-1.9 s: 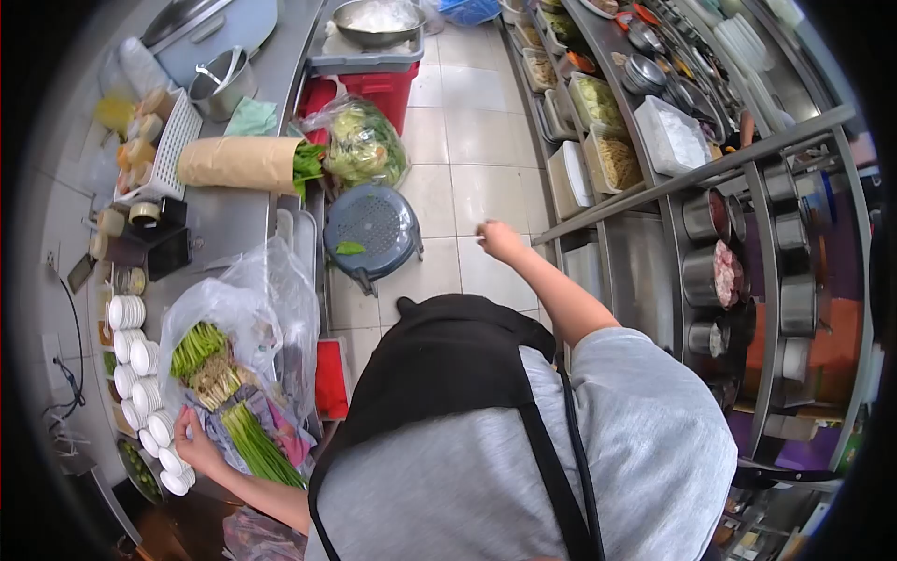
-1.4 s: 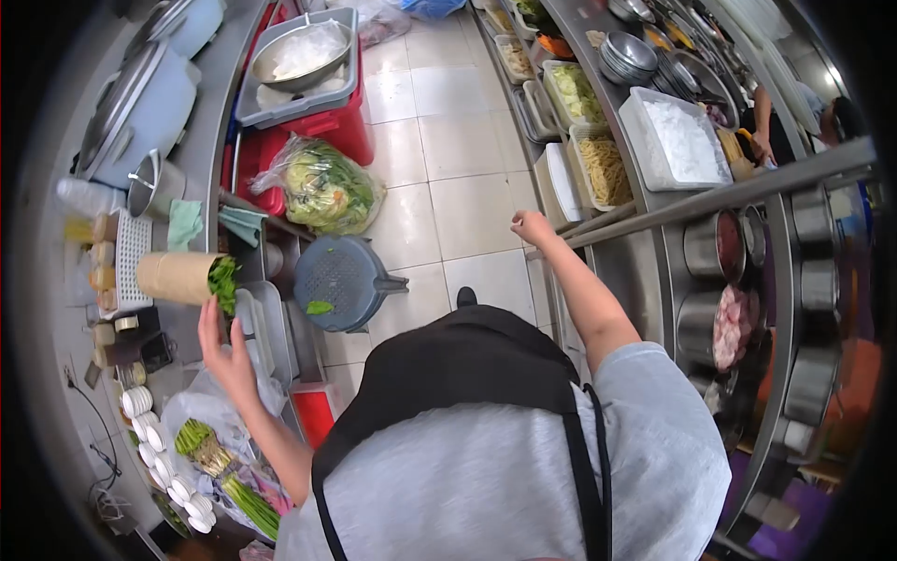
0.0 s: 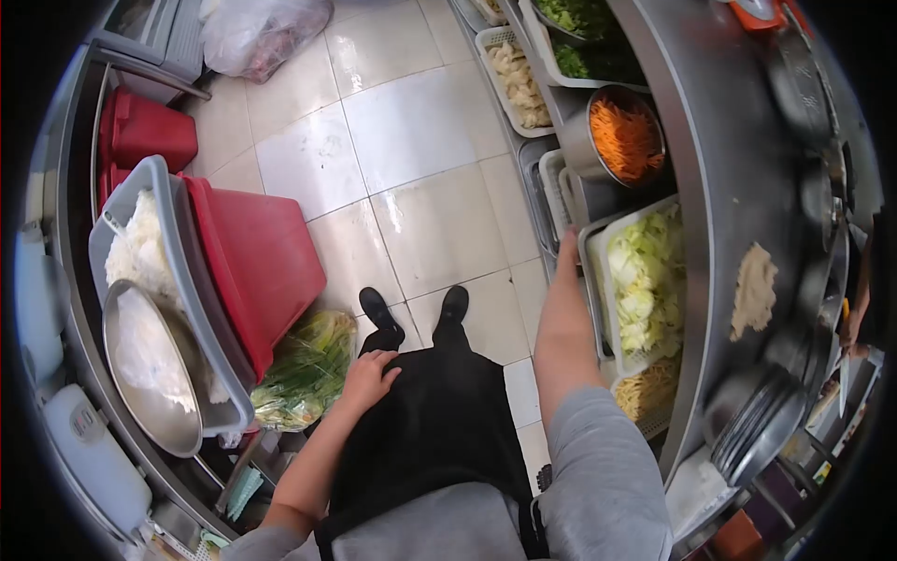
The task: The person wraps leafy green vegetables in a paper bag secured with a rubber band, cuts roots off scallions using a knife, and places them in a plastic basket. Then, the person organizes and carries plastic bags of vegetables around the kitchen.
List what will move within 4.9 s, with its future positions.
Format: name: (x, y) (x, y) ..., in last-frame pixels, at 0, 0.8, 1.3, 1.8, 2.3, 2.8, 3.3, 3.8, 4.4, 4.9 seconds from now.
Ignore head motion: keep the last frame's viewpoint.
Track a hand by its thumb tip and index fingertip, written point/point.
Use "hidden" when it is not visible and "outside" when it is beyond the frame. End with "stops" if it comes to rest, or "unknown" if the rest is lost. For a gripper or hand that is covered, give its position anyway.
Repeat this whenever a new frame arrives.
white perforated plastic basket: (572, 194) (571, 197) (563, 201) (497, 239) (313, 517) outside outside outside outside outside
left hand: (399, 370)/(395, 354) (387, 340)/(383, 328) (391, 331)/(387, 316) (357, 390)/(350, 370) (383, 546)/(377, 541) outside outside outside outside outside
right hand: (561, 228)/(571, 238) (565, 219)/(574, 215) (570, 212)/(577, 213) (490, 317)/(487, 305) outside/(366, 560) outside outside outside outside outside

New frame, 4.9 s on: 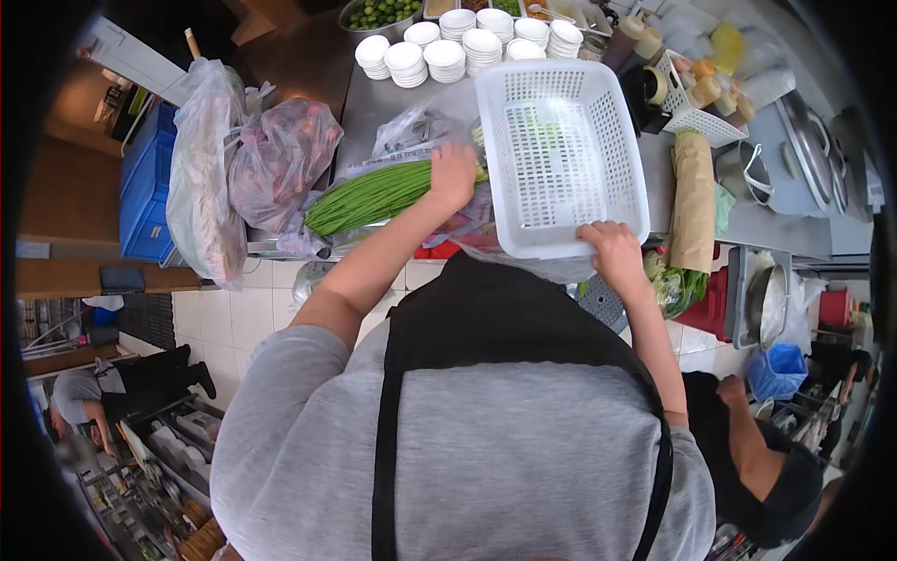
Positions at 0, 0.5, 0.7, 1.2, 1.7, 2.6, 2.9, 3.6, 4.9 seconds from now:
bunch of green scallions: (390, 191) (392, 193) (395, 196) (392, 197) (393, 196) (393, 198) (395, 196) (396, 200) (439, 78)
left hand: (462, 177)/(464, 159) (458, 191)/(462, 161) (459, 209)/(465, 175) (461, 205)/(453, 166) (460, 203)/(454, 165) (461, 210)/(464, 167) (463, 209)/(465, 165) (464, 209)/(460, 172) (494, 78)/(497, 50)
right hand: (600, 245)/(588, 237) (603, 245)/(590, 238) (603, 244)/(592, 237) (603, 245)/(590, 237) (603, 244)/(590, 235) (604, 245)/(592, 238) (604, 245)/(592, 238) (606, 247)/(591, 237) (578, 244)/(568, 237)

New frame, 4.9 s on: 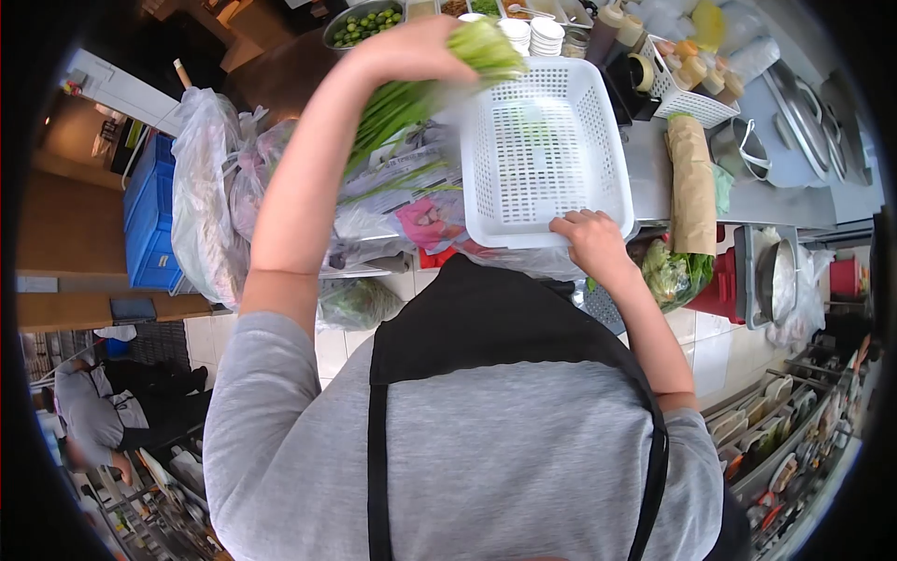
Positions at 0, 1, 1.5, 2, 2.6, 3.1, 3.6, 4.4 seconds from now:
white perforated plastic basket: (544, 151) (559, 124) (561, 129) (552, 132) (543, 145) (590, 150) (681, 251) (535, 532)
bunch of green scallions: (421, 87) (458, 113) (458, 113) (458, 113) (458, 113) (458, 113) (605, 145) (565, 502)
left hand: (472, 81)/(473, 53) (407, 176)/(404, 168) (410, 187)/(408, 181) (405, 196)/(407, 193) (362, 150)/(361, 142) (496, 80)/(498, 62) (638, 243)/(650, 238) (538, 429)/(552, 424)
right hand: (576, 237)/(565, 232) (601, 182)/(581, 177) (603, 191)/(582, 183) (599, 201)/(577, 195) (580, 231)/(569, 229) (611, 244)/(606, 239) (617, 331)/(620, 326) (507, 510)/(516, 513)

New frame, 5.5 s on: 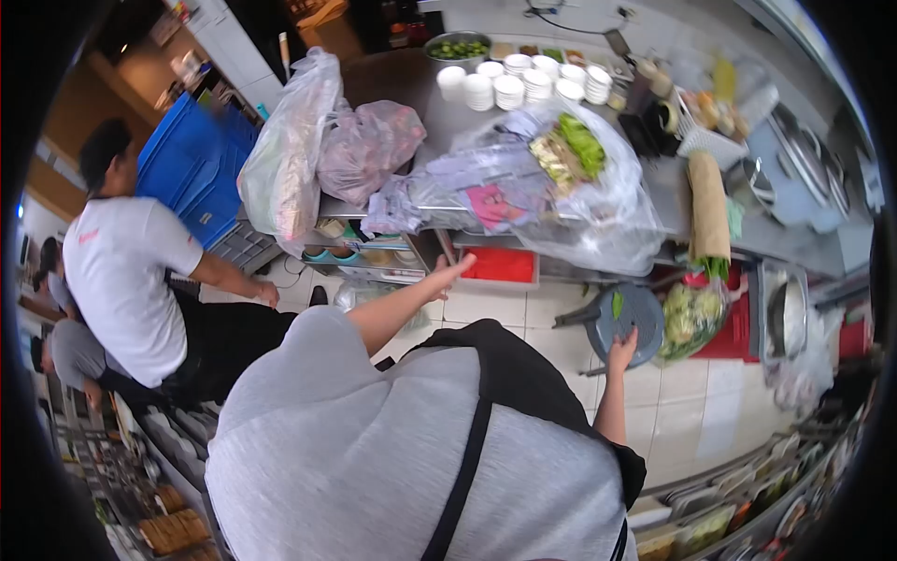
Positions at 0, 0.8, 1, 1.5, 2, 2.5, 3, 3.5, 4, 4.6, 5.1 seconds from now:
clear plastic bag with newspaper and scallion trimmings: (540, 182) (530, 169) (531, 163) (546, 147) (547, 152) (574, 164) (557, 194) (516, 213) (396, 390) (433, 497) (250, 455)
metal knife: hidden (642, 177) (642, 177) (642, 177) (642, 177) (645, 185) (681, 46) (636, 70) hidden hidden hidden
left hand: (471, 257)/(444, 257) (528, 203)/(521, 172) (523, 194)/(523, 170) (581, 127)/(577, 99) (563, 168)/(589, 132) (614, 156)/(609, 138) (599, 170)/(581, 146) (543, 169)/(510, 155) (382, 355)/(347, 365) (421, 486)/(409, 500) (224, 457)/(232, 480)
right hand: (614, 337)/(636, 328) (540, 126)/(543, 118) (534, 146)/(541, 132) (584, 140)/(578, 130) (585, 155)/(579, 140) (646, 198)/(648, 183) (702, 52)/(698, 46) (644, 55)/(645, 56) (596, 26)/(594, 22) (349, 222)/(350, 219) (264, 270)/(265, 268)

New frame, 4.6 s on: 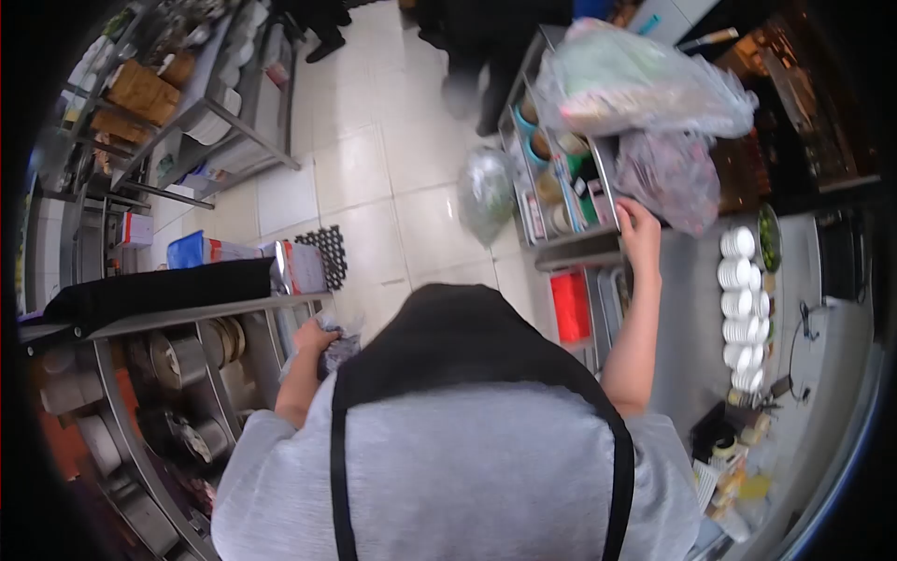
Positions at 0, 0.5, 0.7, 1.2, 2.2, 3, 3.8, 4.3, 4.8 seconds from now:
clear plastic bag with newspaper and scallion trimmings: (331, 348) (283, 147) (258, 128) outside outside outside outside hidden hidden
left hand: (339, 336)/(317, 326) (262, 117)/(239, 135) (226, 100)/(222, 123) outside/(272, 6) outside outside outside outside outside
right hand: (624, 210)/(624, 205) (517, 91)/(518, 90) (415, 35)/(417, 32) outside outside outside outside outside outside

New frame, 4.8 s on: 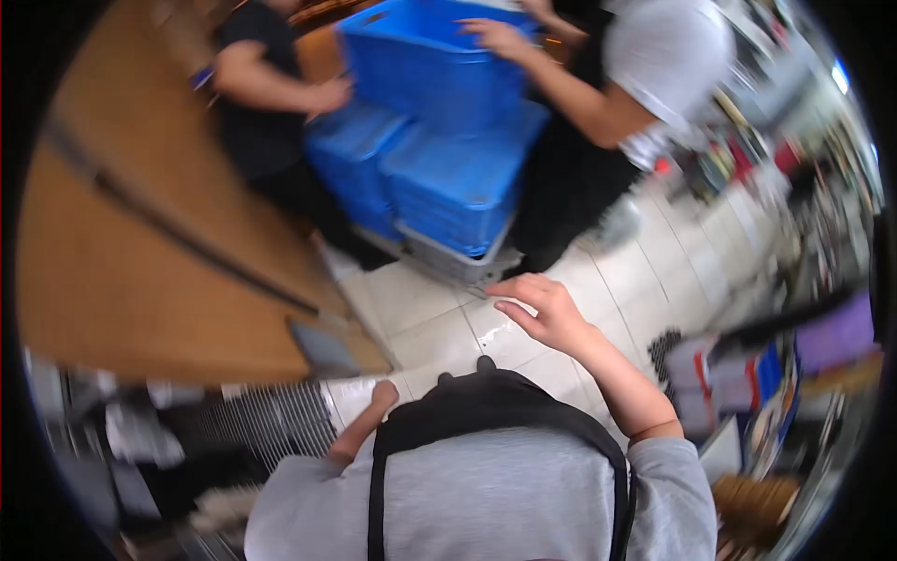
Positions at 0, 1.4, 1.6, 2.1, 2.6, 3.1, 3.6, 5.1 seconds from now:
left hand: (393, 390)/(391, 393) (640, 251)/(636, 250) (684, 221)/(681, 221) (704, 155)/(700, 153) (689, 81)/(681, 80) (670, 72)/(665, 62) (662, 44)/(660, 46) (659, 71)/(657, 76)
right hand: (503, 308)/(497, 295) (777, 296)/(779, 292) (780, 300)/(781, 298) (777, 208)/(777, 205) (752, 168)/(751, 166) (731, 135)/(730, 133) (709, 93)/(706, 90) (636, 46)/(634, 41)

